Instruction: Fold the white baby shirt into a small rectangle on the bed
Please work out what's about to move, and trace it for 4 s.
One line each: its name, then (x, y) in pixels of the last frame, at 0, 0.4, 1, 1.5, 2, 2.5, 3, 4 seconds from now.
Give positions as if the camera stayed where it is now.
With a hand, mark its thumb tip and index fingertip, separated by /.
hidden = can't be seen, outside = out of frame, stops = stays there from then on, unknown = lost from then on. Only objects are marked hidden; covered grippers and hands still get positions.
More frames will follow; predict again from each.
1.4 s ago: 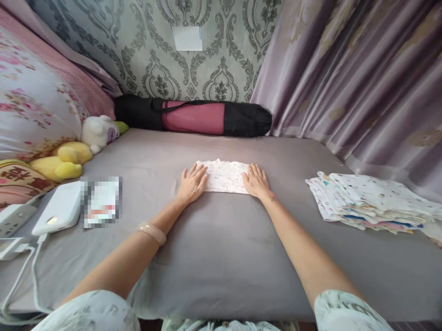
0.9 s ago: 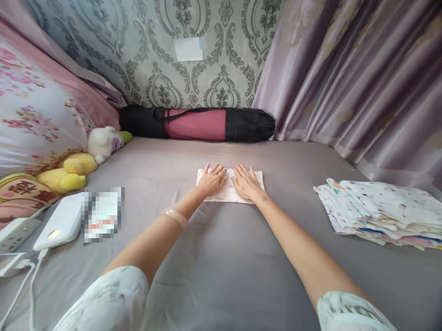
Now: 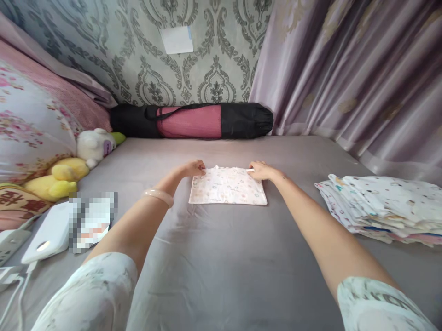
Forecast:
white patterned baby shirt: (228, 186) (228, 185) (231, 163) (229, 199) stops
left hand: (203, 173)/(205, 171) (205, 172)/(203, 170) (198, 158)/(202, 156) (188, 216)/(203, 213) (226, 195)/(227, 183) (224, 194)/(218, 183) (211, 193)/(206, 182) (217, 189)/(213, 178)
right hand: (249, 172)/(248, 169) (251, 172)/(249, 171) (272, 164)/(267, 161) (275, 217)/(258, 214) (230, 196)/(227, 182) (235, 192)/(236, 181) (251, 191)/(254, 181) (241, 187)/(242, 177)

